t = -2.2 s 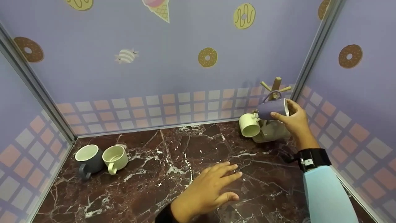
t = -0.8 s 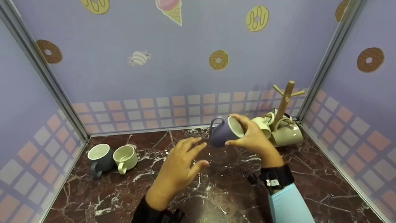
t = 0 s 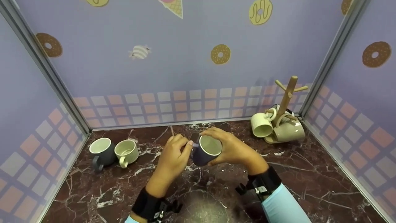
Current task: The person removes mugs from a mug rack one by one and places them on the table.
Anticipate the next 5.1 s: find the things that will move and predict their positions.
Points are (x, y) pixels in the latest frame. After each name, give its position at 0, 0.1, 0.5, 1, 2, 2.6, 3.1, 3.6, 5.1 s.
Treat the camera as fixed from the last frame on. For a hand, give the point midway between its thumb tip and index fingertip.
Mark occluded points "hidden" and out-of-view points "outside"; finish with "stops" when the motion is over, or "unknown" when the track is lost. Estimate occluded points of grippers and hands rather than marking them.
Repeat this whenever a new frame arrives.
purple mug: (206, 150) (206, 150) (203, 154) (190, 145) (152, 144) (146, 143) stops
left hand: (190, 143) (191, 145) (190, 151) (178, 147) (148, 147) (145, 149) (137, 139) (169, 129) (216, 146)
right hand: (202, 148) (202, 149) (200, 151) (201, 142) (196, 155) (195, 156) (198, 156) (206, 150) (262, 95)

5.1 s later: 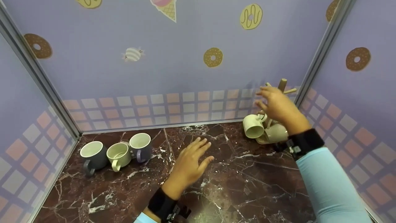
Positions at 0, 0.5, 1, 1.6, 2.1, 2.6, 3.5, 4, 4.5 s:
large beige mug: (276, 133) (276, 133) (276, 133) (275, 133) (265, 132) (262, 132) stops
wooden mug rack: (272, 115) (275, 106) (274, 105) (273, 106) stops
left hand: (209, 148) (220, 156) (230, 165) (233, 169) stops
right hand: (253, 97) (275, 82) (277, 82) (278, 83) (274, 80) (274, 81) (283, 112) (274, 127) (266, 130)

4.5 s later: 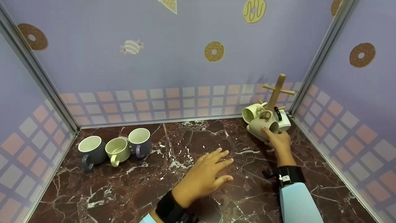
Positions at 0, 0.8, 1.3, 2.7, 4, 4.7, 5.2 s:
large beige mug: (262, 128) (269, 127) (251, 129) (197, 148) (170, 140) (166, 140) (166, 140)
right hand: (266, 126) (273, 122) (251, 121) (196, 144) (183, 164) stops

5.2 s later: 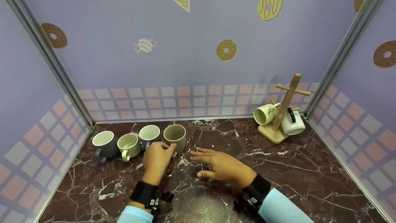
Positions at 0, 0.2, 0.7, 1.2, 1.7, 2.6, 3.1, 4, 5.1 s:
white ribbed mug with black handle: (293, 123) (293, 123) (293, 123) (293, 123) (293, 123) (293, 123) (293, 123) (293, 123) (280, 130)
left hand: (172, 145) (172, 146) (172, 144) (172, 139) (200, 141) (231, 156) (233, 159) (241, 167) (238, 165)
right hand: (192, 164) (192, 163) (192, 163) (205, 147) (219, 133) (254, 114) (279, 85) (291, 73) (290, 77)

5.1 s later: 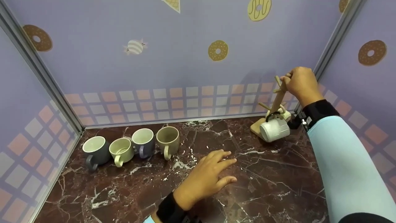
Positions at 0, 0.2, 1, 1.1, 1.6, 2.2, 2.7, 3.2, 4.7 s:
white ribbed mug with black handle: (274, 129) (270, 128) (266, 125) (266, 125) (266, 125) (266, 125) (267, 125) (268, 126) (240, 133)
left hand: (234, 166) (234, 166) (234, 167) (234, 167) (235, 167) (240, 171) (246, 178) (245, 178) (222, 153)
right hand: (281, 76) (281, 77) (286, 75) (289, 76) (289, 108) (273, 119) (272, 119) (273, 118) (241, 124)

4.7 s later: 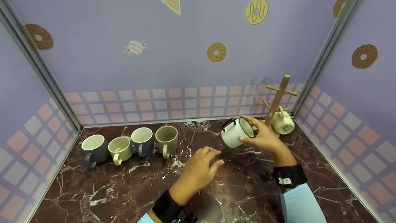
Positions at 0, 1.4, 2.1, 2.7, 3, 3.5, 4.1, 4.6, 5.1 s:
white ribbed mug with black handle: (237, 133) (213, 151) (198, 138) (194, 135) (195, 131) (198, 135) (192, 142) (190, 139) (189, 138)
left hand: (219, 152) (202, 142) (185, 136) (182, 135) (184, 133) (180, 124) (185, 127) (180, 135) (180, 139)
right hand: (239, 125) (213, 144) (209, 136) (197, 149) (202, 145) (202, 145) (191, 151) (186, 151) (184, 150)

